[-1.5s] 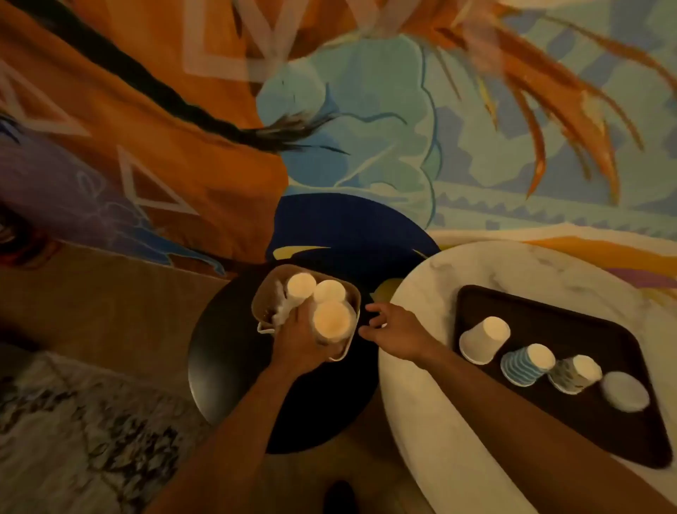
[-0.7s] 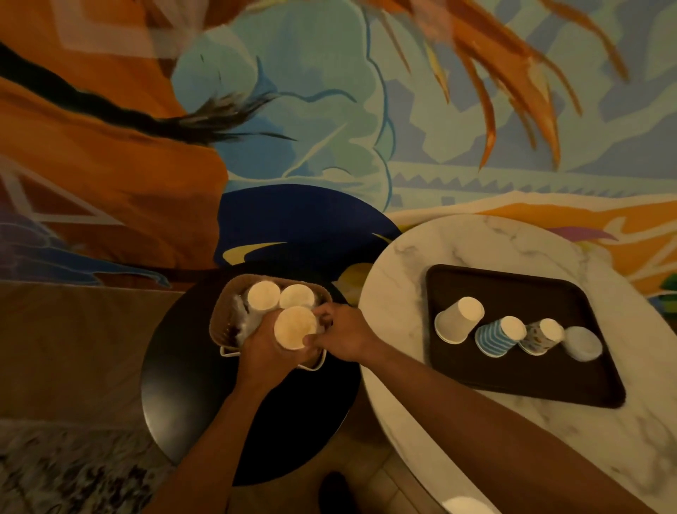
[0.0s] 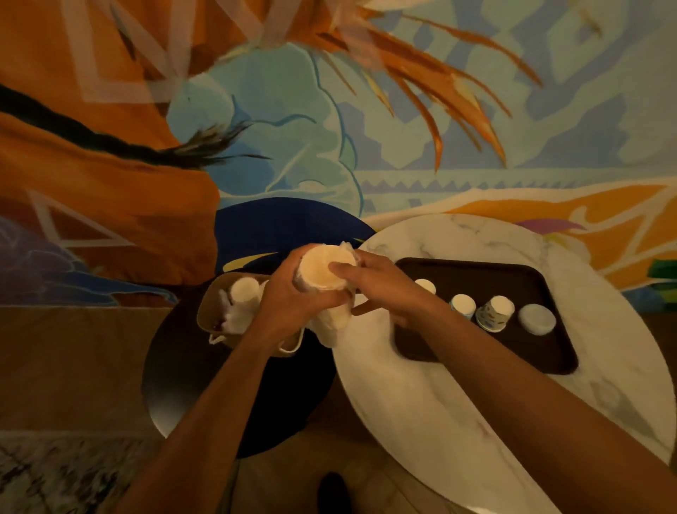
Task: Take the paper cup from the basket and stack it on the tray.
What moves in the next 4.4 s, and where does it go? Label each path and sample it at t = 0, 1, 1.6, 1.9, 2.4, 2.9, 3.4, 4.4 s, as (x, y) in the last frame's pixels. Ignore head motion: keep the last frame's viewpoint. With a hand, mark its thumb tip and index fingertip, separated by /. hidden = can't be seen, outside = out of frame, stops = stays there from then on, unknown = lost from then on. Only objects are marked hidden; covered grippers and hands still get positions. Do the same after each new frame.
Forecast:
plastic-wrapped stack of large white paper cups: (327, 286) (446, 373) stops
plastic-wrapped stack of blue striped paper cups: (274, 295) (274, 295) (274, 295) (274, 295) (273, 298) (274, 296) (279, 281) (566, 321)
left hand: (348, 294)/(326, 251) (475, 399)/(434, 344) (384, 387)/(352, 333) (279, 355)/(268, 333) (251, 321)/(251, 316) (259, 320)/(254, 301) (289, 299)/(272, 281) (600, 363)/(547, 286)
right hand: (333, 263)/(341, 254) (464, 367)/(455, 346) (400, 342)/(397, 307) (311, 331)/(317, 293) (255, 313)/(277, 280) (254, 304)/(277, 275) (262, 283)/(274, 252) (573, 336)/(589, 278)

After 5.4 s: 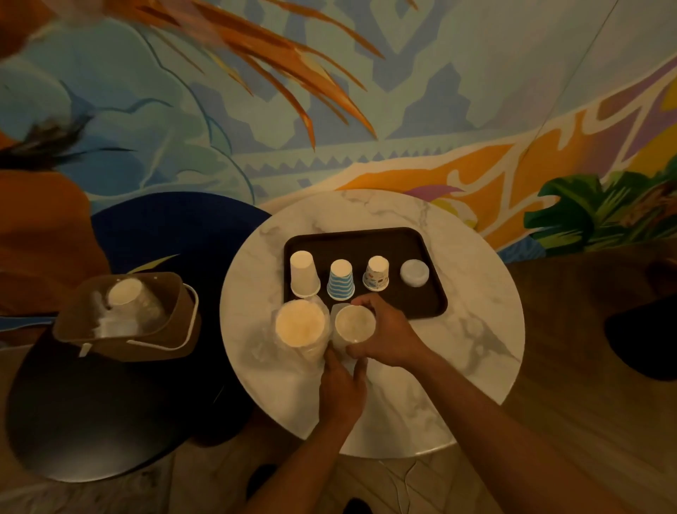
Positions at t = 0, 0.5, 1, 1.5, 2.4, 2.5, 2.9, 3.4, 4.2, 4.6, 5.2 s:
plastic-wrapped stack of small patterned paper cups: (132, 299) (132, 299) (132, 299) (132, 299) (140, 302) (141, 302) (130, 295) (112, 257) (163, 196) (314, 195) (428, 261)
left hand: (369, 351)/(331, 339) (363, 365)/(334, 348) (276, 399)/(272, 380) (125, 336)/(127, 326) (124, 302)/(126, 287) (126, 305)/(125, 288) (120, 307)/(115, 284) (97, 266)/(92, 248) (182, 221)/(152, 172) (346, 225)/(297, 176) (441, 300)/(409, 253)
right hand: (345, 353)/(354, 306) (343, 360)/(350, 300) (286, 320)/(294, 260) (143, 310)/(154, 272) (125, 309)/(135, 290) (121, 303)/(135, 287) (110, 302)/(130, 277) (91, 263)/(119, 239) (128, 173)/(164, 158) (293, 176)/(317, 153) (418, 267)/(437, 242)

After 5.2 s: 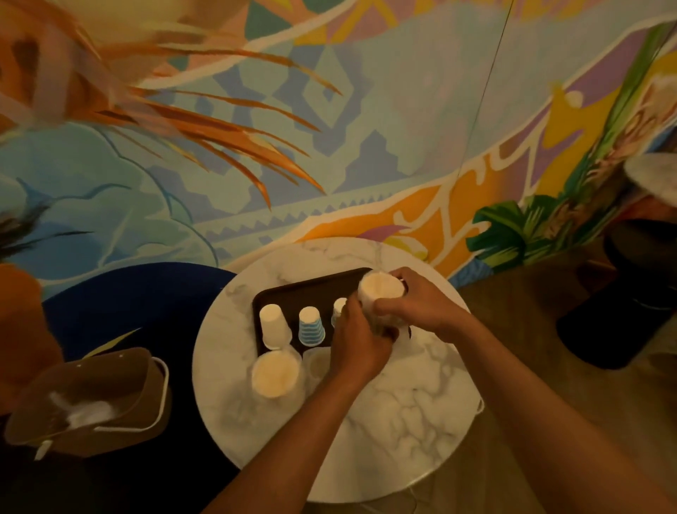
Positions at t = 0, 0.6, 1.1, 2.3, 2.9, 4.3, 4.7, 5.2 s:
plastic-wrapped stack of small patterned paper cups: (380, 297) (387, 350) (375, 360) (371, 363) stops
left hand: (396, 329)/(364, 292) (402, 372)/(369, 350) (393, 372)/(358, 367) (395, 377)/(365, 377) (339, 355)/(328, 351) (45, 412)/(38, 417) (75, 421)/(68, 392) (91, 424)/(85, 399)
right hand: (371, 304)/(384, 279) (397, 369)/(384, 336) (388, 378)/(370, 343) (385, 382)/(364, 339) (343, 338)/(330, 306) (95, 381)/(98, 372) (102, 380)/(93, 380) (85, 409)/(84, 404)

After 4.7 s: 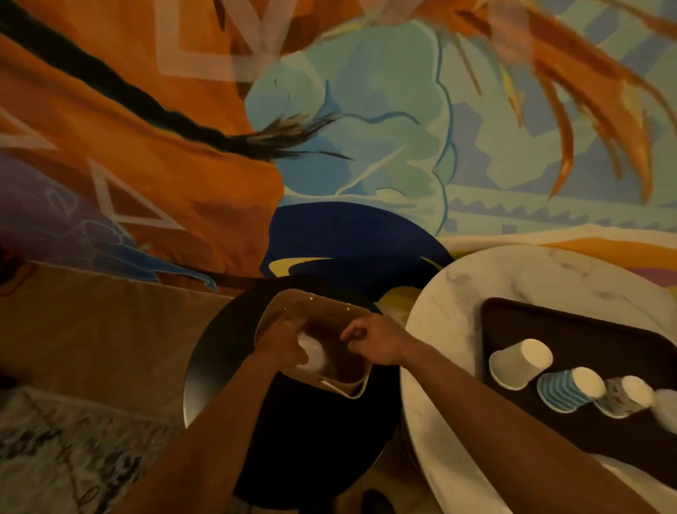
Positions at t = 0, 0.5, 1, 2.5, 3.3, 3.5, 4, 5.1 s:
plastic-wrapped pack of lids: (311, 351) (311, 352) (314, 348) outside outside outside outside outside
left hand: (307, 359)/(301, 322) (310, 362)/(303, 327) (300, 346)/(302, 330) outside outside outside outside outside
right hand: (351, 345)/(339, 337) (323, 359)/(319, 349) (323, 369)/(326, 350) outside outside outside outside outside

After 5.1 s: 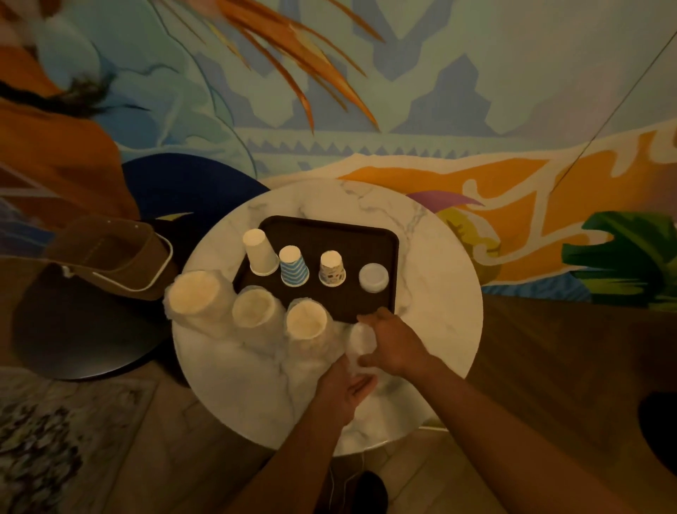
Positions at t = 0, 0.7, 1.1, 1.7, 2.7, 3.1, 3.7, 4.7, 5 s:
plastic-wrapped stack of large white paper cups: (201, 301) (201, 301) (201, 301) (201, 302) (216, 308) (201, 303) (207, 304) (207, 310) (201, 306)
left hand: (353, 357)/(359, 362) (285, 377)/(284, 374) (202, 343)/(166, 331) (167, 301)/(171, 285) (185, 321)/(184, 308) (194, 311)/(200, 278) (199, 326)/(202, 308) (216, 337)/(212, 285) (203, 341)/(206, 284)
right hand: (356, 366)/(359, 315) (298, 354)/(311, 281) (206, 309)/(204, 276) (214, 288)/(209, 265) (230, 284)/(222, 268) (195, 315)/(202, 262) (168, 291)/(187, 257) (174, 329)/(204, 271) (178, 324)/(202, 270)

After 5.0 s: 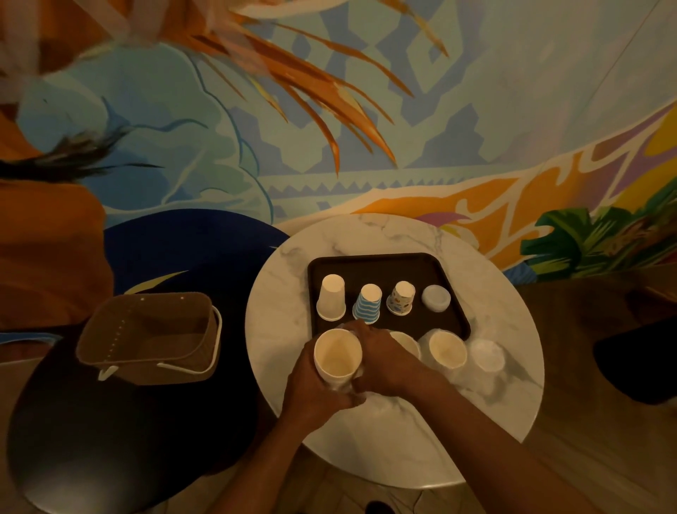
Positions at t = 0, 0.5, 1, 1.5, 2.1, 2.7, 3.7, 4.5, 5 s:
white paper cup: (337, 355) (329, 352) (323, 347) (327, 312) (342, 230) (338, 260) (333, 287) stops
white paper cup: hidden hidden hidden (339, 353) (340, 353) (341, 357) (338, 350) (334, 348) (345, 327)
left hand: (370, 399)/(331, 341) (360, 373)/(328, 333) (369, 366)/(329, 331) (368, 377)/(330, 335) (372, 381)/(332, 335) (367, 383)/(330, 339) (373, 380)/(336, 336) stops
right hand: (344, 389)/(340, 327) (333, 379)/(324, 322) (330, 370)/(323, 318) (353, 327)/(338, 261) (327, 245)/(353, 236) (318, 262)/(343, 242) (338, 360)/(320, 326) (346, 373)/(320, 316) (348, 333)/(337, 288)

